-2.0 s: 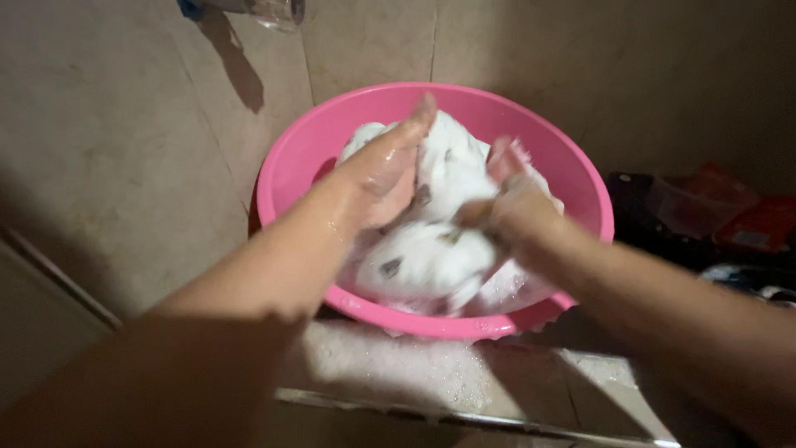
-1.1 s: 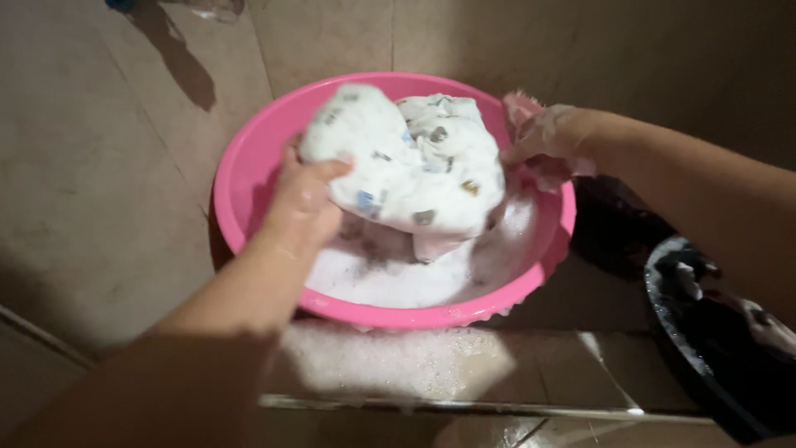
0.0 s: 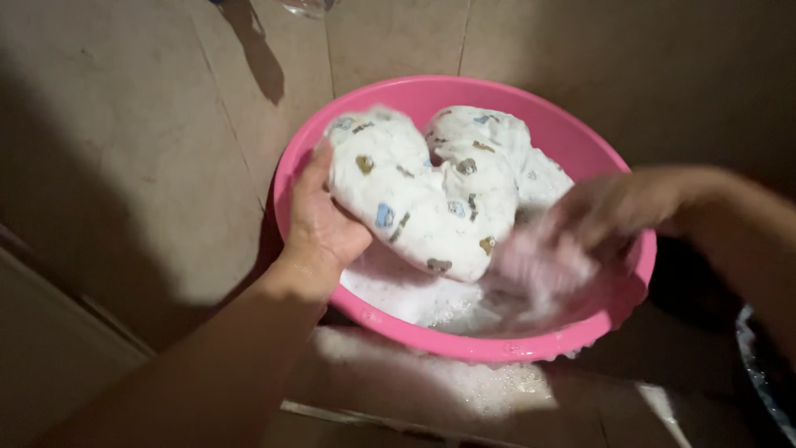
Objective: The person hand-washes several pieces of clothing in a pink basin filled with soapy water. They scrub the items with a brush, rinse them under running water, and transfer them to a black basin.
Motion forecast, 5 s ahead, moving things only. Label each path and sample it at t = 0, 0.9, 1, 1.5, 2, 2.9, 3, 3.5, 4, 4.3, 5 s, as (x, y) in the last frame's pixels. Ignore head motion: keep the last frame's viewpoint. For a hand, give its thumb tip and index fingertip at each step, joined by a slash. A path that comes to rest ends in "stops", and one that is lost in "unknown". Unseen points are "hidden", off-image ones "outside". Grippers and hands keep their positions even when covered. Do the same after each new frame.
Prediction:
white bear-print cloth: (438, 193) (435, 176) (444, 204) (445, 206) (434, 200) (451, 196) (438, 188) (466, 214) (468, 229) (465, 225) (477, 225)
pink scrub brush: (541, 259) (453, 205) (489, 167) (499, 156) (549, 179) (508, 289) (543, 241) (481, 121) (469, 131) (478, 126) (469, 118)
left hand: (316, 138)/(366, 127) (427, 204)/(451, 191) (428, 213)/(450, 199) (416, 204)/(434, 189) (377, 183)/(395, 174) (392, 164)/(413, 142) (378, 153)/(408, 136) (422, 200)/(443, 166) (445, 196)/(457, 166) (450, 199)/(458, 160) (456, 194)/(467, 164)
right hand: (571, 269)/(544, 266) (503, 191)/(493, 154) (509, 180)/(505, 146) (504, 160)/(508, 148) (542, 221)/(540, 220) (534, 290)/(520, 275) (557, 227)/(545, 217) (484, 117)/(511, 83) (487, 138)/(511, 106) (486, 123)/(515, 96) (489, 126)/(509, 108)

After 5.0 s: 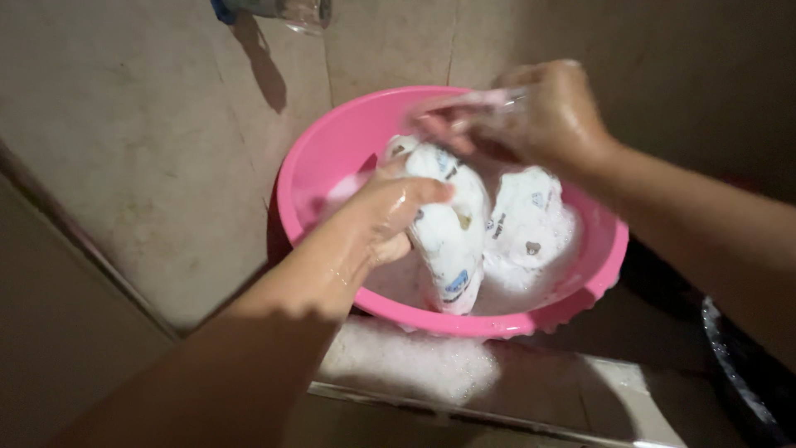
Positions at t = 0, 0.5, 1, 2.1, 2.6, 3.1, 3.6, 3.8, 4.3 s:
white bear-print cloth: (466, 224) (463, 216) (462, 223) (466, 225) (471, 224) (476, 239) (485, 220) (483, 234) (482, 213)
pink scrub brush: (460, 124) (486, 136) (453, 135) (478, 92) (486, 117) (435, 117) (488, 101) (444, 104) (499, 96)
left hand: (448, 194)/(458, 167) (436, 187)/(445, 147) (439, 192)/(448, 149) (446, 179)/(454, 163) (461, 201)/(473, 167) (469, 196)/(478, 163) (468, 187)/(469, 160) (465, 185)/(475, 157) (457, 181)/(467, 149)
right hand: (479, 132)/(498, 116) (492, 128)/(522, 112) (490, 139)/(511, 119) (486, 123)/(491, 118) (492, 133)/(491, 123) (477, 130)/(489, 125) (492, 102)/(502, 95) (487, 113)/(499, 107) (522, 92)/(524, 94)

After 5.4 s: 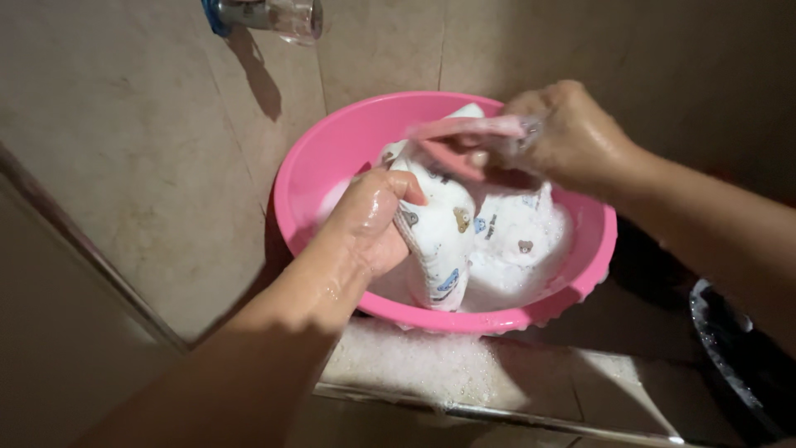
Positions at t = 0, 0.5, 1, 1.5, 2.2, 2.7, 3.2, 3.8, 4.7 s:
white bear-print cloth: (460, 224) (460, 226) (429, 219) (432, 213) (410, 248) (411, 247) (425, 259) (414, 247) (421, 216)
pink scrub brush: (463, 147) (478, 149) (479, 220) (480, 284) (415, 194) (418, 189) (409, 159) (414, 179) (477, 280)
left hand: (421, 196)/(443, 158) (413, 199)/(441, 167) (394, 166)/(413, 182) (360, 153)/(399, 170) (351, 154)/(379, 162) (351, 156)/(384, 162) (356, 154)/(389, 161) (353, 149)/(376, 157) (351, 153)/(378, 164)
right hand: (492, 156)/(502, 148) (511, 162)/(514, 157) (500, 308)/(510, 301) (493, 289)/(509, 292) (428, 176)/(439, 188) (420, 174)/(435, 193) (429, 166)/(440, 181) (430, 172)/(434, 181) (492, 293)/(499, 283)

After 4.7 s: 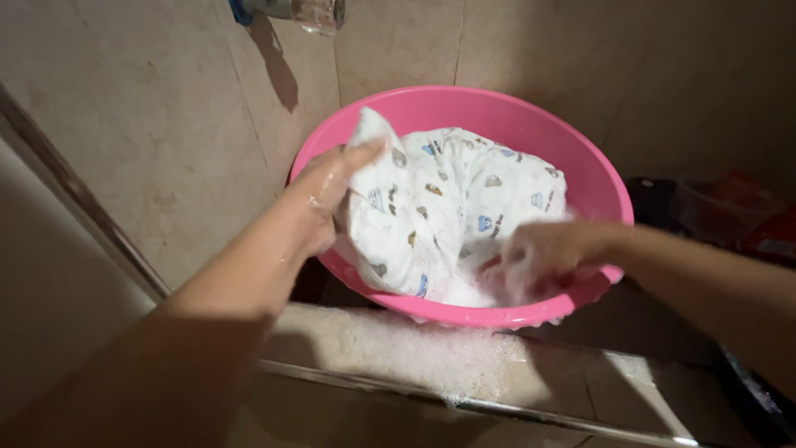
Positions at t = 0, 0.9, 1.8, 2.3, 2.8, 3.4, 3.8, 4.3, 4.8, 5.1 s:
white bear-print cloth: (442, 205) (406, 205) (464, 209) (463, 208) (462, 251) (466, 247) (468, 253) (457, 201) (475, 209) (468, 195)
pink scrub brush: (495, 271) (443, 180) (488, 250) (504, 277) (423, 192) (449, 183) (439, 193) (486, 266) (488, 285) (574, 173)
left hand: (372, 140)/(398, 151) (374, 128)/(382, 119) (404, 200)/(374, 179) (385, 148)/(425, 170) (368, 153)/(439, 177) (355, 154)/(448, 175) (349, 152)/(445, 165) (356, 119)/(428, 147) (466, 202)/(434, 141) (450, 232)/(461, 223)
right hand: (510, 286)/(518, 275) (441, 148)/(445, 164) (491, 303)/(494, 301) (500, 255)/(484, 258) (454, 204)/(439, 155) (464, 205)/(461, 166) (461, 207)/(457, 159) (511, 292)/(482, 251) (489, 309)/(475, 295) (593, 157)/(554, 158)

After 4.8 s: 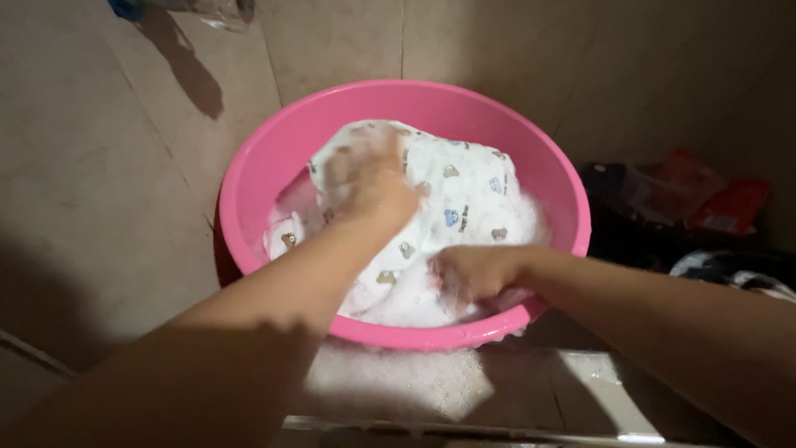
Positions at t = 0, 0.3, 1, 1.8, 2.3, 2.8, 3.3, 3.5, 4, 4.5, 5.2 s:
white bear-print cloth: (429, 205) (420, 192) (407, 220) (418, 224) (416, 234) (439, 232) (419, 227) (437, 250) (440, 253) (424, 214) (433, 216)
pink scrub brush: (448, 284) (524, 162) (480, 132) (483, 127) (472, 223) (460, 139) (458, 191) (433, 158) (439, 177) (467, 193) (527, 177)
left hand: (419, 199)/(380, 135) (404, 232)/(416, 221) (359, 154)/(344, 152) (383, 200)/(332, 149) (388, 183)/(401, 202) (414, 148)/(456, 170) (382, 143)/(423, 143) (396, 148)/(433, 147) (412, 135)/(435, 145) (379, 140)/(415, 139) (397, 185)/(409, 192)
right hand: (450, 309)/(436, 295) (541, 145)/(504, 147) (495, 102)/(475, 103) (486, 124)/(484, 118) (459, 230)/(464, 187) (466, 146)/(467, 137) (439, 209)/(449, 162) (437, 198)/(457, 172) (446, 221)/(456, 167) (449, 229)/(453, 173) (513, 168)/(532, 168)

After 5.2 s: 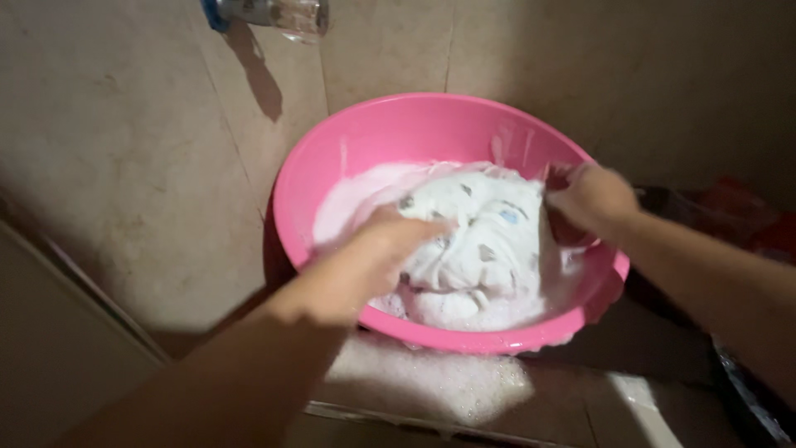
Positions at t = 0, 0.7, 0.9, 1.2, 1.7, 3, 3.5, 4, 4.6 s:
white bear-print cloth: (470, 236) (427, 238) (433, 241) (438, 237) (443, 242) (458, 249) (458, 237) (456, 247) (455, 248)
pink scrub brush: (562, 205) (534, 171) (546, 202) (503, 195) (389, 177) (410, 203) (500, 132) (492, 152) (458, 151)
left hand: (438, 205)/(448, 212) (373, 178)/(387, 182) (376, 190)/(394, 190) (392, 196)/(407, 189) (400, 198)/(413, 187) (384, 168)/(411, 167) (399, 194)/(433, 186) (431, 255)/(420, 193) (425, 248)/(433, 204)
right hand: (548, 195)/(567, 196) (513, 196)/(545, 173) (531, 205)/(555, 192) (535, 228)/(544, 227) (445, 120)/(420, 114) (455, 136)/(455, 137) (506, 123)/(509, 112) (524, 134)/(497, 142) (475, 138)/(485, 131)

